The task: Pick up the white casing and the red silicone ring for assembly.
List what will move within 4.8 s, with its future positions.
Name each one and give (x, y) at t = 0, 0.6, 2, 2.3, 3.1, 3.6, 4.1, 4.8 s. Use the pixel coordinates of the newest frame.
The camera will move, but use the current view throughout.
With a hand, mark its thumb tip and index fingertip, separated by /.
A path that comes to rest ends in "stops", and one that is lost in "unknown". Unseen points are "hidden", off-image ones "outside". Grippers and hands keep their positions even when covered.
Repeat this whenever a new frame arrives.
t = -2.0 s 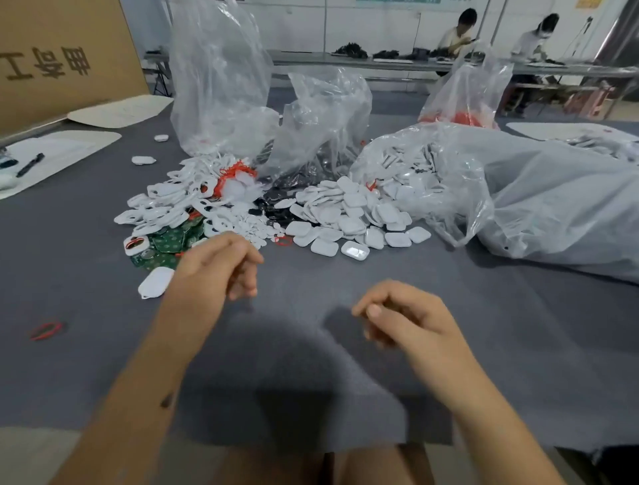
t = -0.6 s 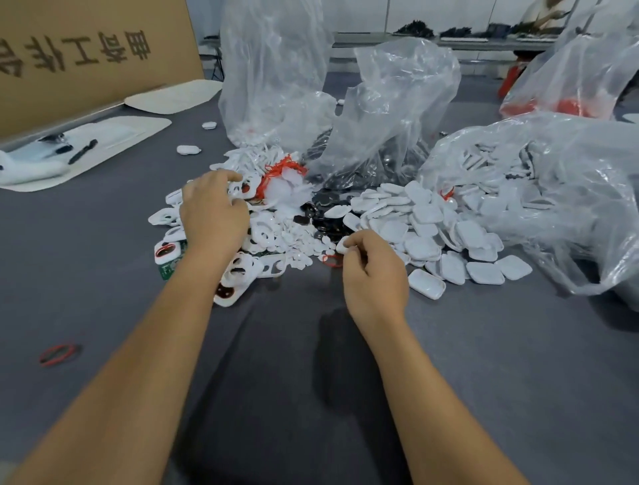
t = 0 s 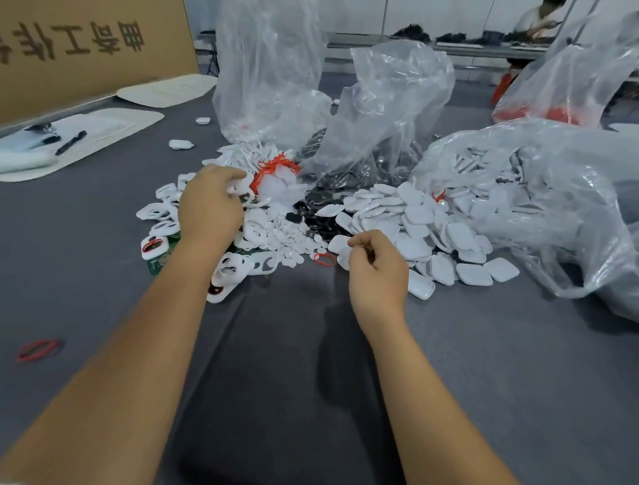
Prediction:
white casing with cutouts: (240, 184) (365, 223) (299, 219) (276, 213) (339, 219) (358, 234) (360, 224) (364, 223)
red silicone ring: (324, 259) (324, 259) (324, 259) (323, 257) (372, 231) (381, 229) (384, 240) (368, 234)
left hand: (224, 192)/(239, 166) (351, 222)/(355, 205) (299, 216)/(305, 209) (272, 212)/(285, 214) (339, 212)/(349, 219) (353, 223)/(363, 231) (353, 227)/(360, 225) (361, 234)/(369, 229)
right hand: (359, 252)/(346, 247) (367, 233)/(366, 228) (402, 266)/(407, 253) (330, 256)/(333, 249) (376, 231)/(373, 227) (381, 236)/(378, 228) (385, 236)/(381, 223) (375, 234)/(371, 234)

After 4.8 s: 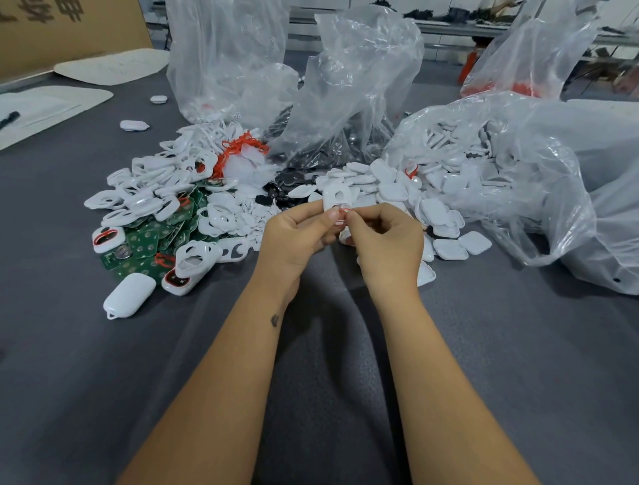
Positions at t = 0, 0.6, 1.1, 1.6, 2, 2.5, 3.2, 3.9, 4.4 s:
left hand: (334, 213)/(342, 207) (341, 215)/(352, 209) (330, 206)/(348, 210) (330, 206)/(346, 209) (344, 217)/(347, 210) (338, 215)/(341, 210) (325, 208)/(338, 208) (328, 213)/(342, 206) (343, 223)/(350, 209)
right hand: (349, 212)/(345, 213) (352, 213)/(354, 225) (354, 208)/(357, 215) (353, 208)/(353, 214) (354, 213)/(360, 227) (355, 217)/(353, 223) (343, 213)/(342, 209) (344, 216)/(342, 212) (347, 211)/(346, 216)

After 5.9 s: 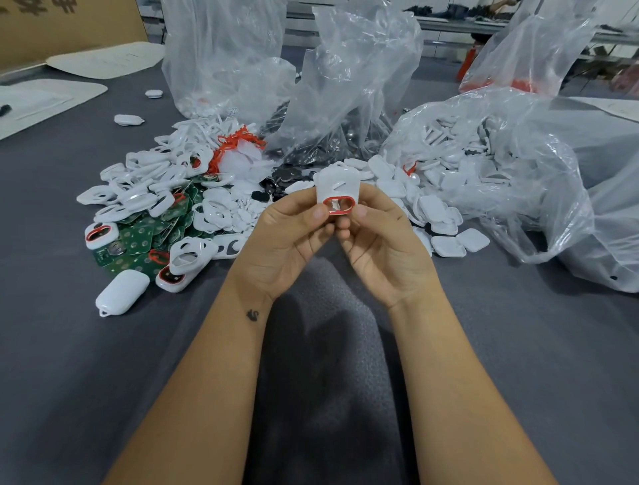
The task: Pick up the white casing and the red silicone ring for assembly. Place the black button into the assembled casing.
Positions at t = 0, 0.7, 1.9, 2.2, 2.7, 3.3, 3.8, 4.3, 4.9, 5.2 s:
white casing with cutouts: (337, 190) (343, 196) (305, 197) (265, 195) (281, 204) (296, 205) (310, 205) (318, 208) (325, 204) (334, 199)
red silicone ring: (338, 204) (338, 206) (307, 204) (273, 200) (285, 210) (296, 214) hidden hidden hidden hidden
black oval button: hidden hidden hidden hidden (321, 242) (336, 205) (334, 202) (331, 213) (329, 213) (334, 208)
left hand: (331, 207)/(345, 194) (338, 212)/(349, 203) (288, 190)/(312, 190) (270, 194)/(279, 193) (277, 200)/(291, 196) (289, 203)/(312, 200) (315, 213)/(325, 202) (316, 213)/(333, 201) (317, 204)/(332, 199) (330, 214)/(345, 200)
right hand: (344, 209)/(340, 191) (343, 202)/(345, 207) (350, 224)/(338, 209) (319, 238)/(305, 221) (320, 237)/(322, 233) (347, 202)/(337, 205) (342, 204)/(337, 198) (339, 222)/(336, 205) (338, 211)/(340, 204) (342, 209)/(345, 202)

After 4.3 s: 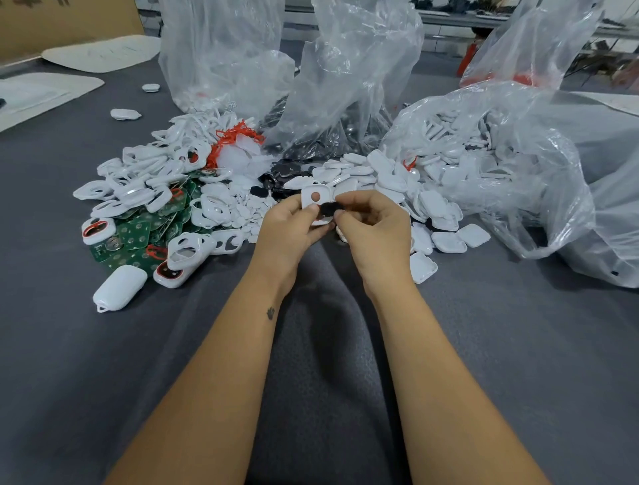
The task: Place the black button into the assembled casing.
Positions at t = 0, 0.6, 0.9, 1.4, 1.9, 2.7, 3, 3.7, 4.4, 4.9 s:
white casing with cutouts: (318, 203) (325, 198) (334, 193) (335, 196) (336, 194) (333, 190) (338, 188) (334, 192) (311, 200) (287, 194)
black oval button: (330, 208) (329, 207) (334, 202) (334, 206) (334, 204) (333, 199) (338, 197) (334, 200) (317, 209) (292, 198)
left hand: (315, 208)/(332, 195) (317, 199)/(332, 193) (330, 209)/(345, 195) (325, 206)/(342, 203) (326, 208)/(331, 193) (318, 202)/(317, 184) (322, 200)/(325, 181) (319, 199)/(327, 194) (314, 213)/(322, 210) (293, 203)/(301, 193)
right hand: (339, 217)/(336, 200) (338, 205)/(340, 199) (342, 204)/(345, 196) (342, 207)/(340, 206) (332, 204)/(320, 212) (345, 196)/(336, 203) (348, 196)/(340, 197) (347, 196)/(339, 200) (341, 233)/(316, 210) (332, 229)/(321, 198)

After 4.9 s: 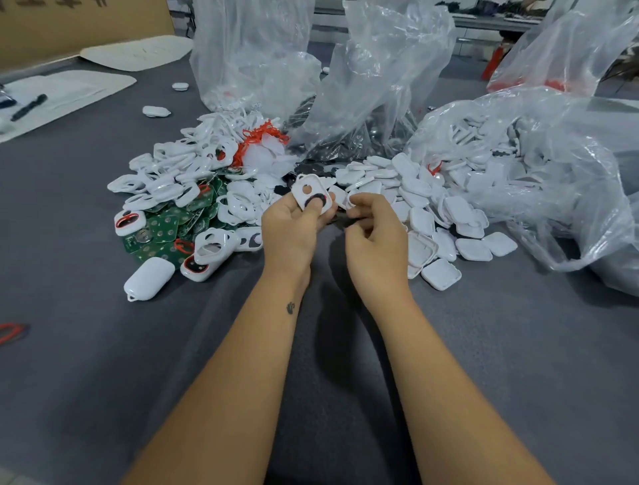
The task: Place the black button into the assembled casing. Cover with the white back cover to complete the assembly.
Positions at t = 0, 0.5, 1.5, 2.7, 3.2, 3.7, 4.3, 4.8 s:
white casing with cutouts: (312, 194) (260, 185) (335, 204) (342, 208) stops
black oval button: (316, 199) (266, 189) (339, 211) (346, 216) stops
small white round button: hidden hidden (367, 209) (379, 188) (376, 190) (367, 182) (381, 169) (383, 170)
left hand: (317, 204)/(325, 194) (267, 195)/(274, 179) (340, 211)/(348, 198) (347, 216)/(360, 203) (347, 215)/(359, 202) (347, 213)/(359, 199) (353, 215)/(362, 205) (353, 215)/(361, 205)
right hand: (355, 231)/(346, 199) (317, 235)/(311, 218) (366, 215)/(363, 200) (373, 197)/(381, 185) (369, 200)/(377, 180) (360, 199)/(369, 177) (377, 180)/(384, 169) (374, 185)/(382, 161)

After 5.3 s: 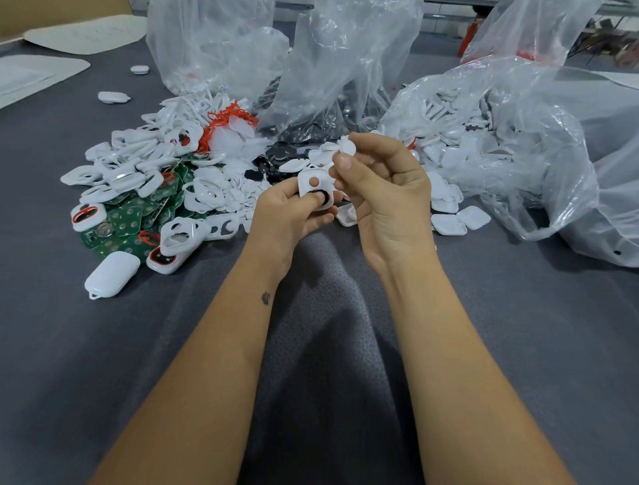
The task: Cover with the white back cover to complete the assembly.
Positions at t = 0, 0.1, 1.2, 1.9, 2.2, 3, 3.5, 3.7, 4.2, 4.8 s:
white casing with cutouts: (316, 188) (316, 187) (331, 190) (330, 189) (322, 192) (322, 195) (321, 194) (324, 193) (321, 193) (332, 195)
black oval button: (321, 195) (322, 195) (336, 205) hidden hidden (326, 203) (328, 204) (329, 204) (332, 205) (341, 204)
small white round button: (346, 147) (349, 151) (336, 183) (336, 181) (338, 181) (343, 180) (329, 185) stops
left hand: (325, 195)/(333, 182) (324, 196)/(333, 179) (340, 200)/(349, 186) (337, 194)/(341, 184) (330, 202)/(338, 187) (326, 202)/(331, 191) (333, 201)/(331, 193) (338, 202)/(337, 191) (331, 202)/(336, 189) (338, 202)/(343, 186)
right hand: (334, 163)/(350, 140) (337, 165)/(353, 147) (334, 186)/(355, 184) (334, 186)/(339, 179) (332, 189)/(328, 181) (346, 185)/(346, 177) (334, 191)/(330, 187) (333, 191)/(330, 174) (348, 205)/(333, 172) (345, 185)/(336, 179)

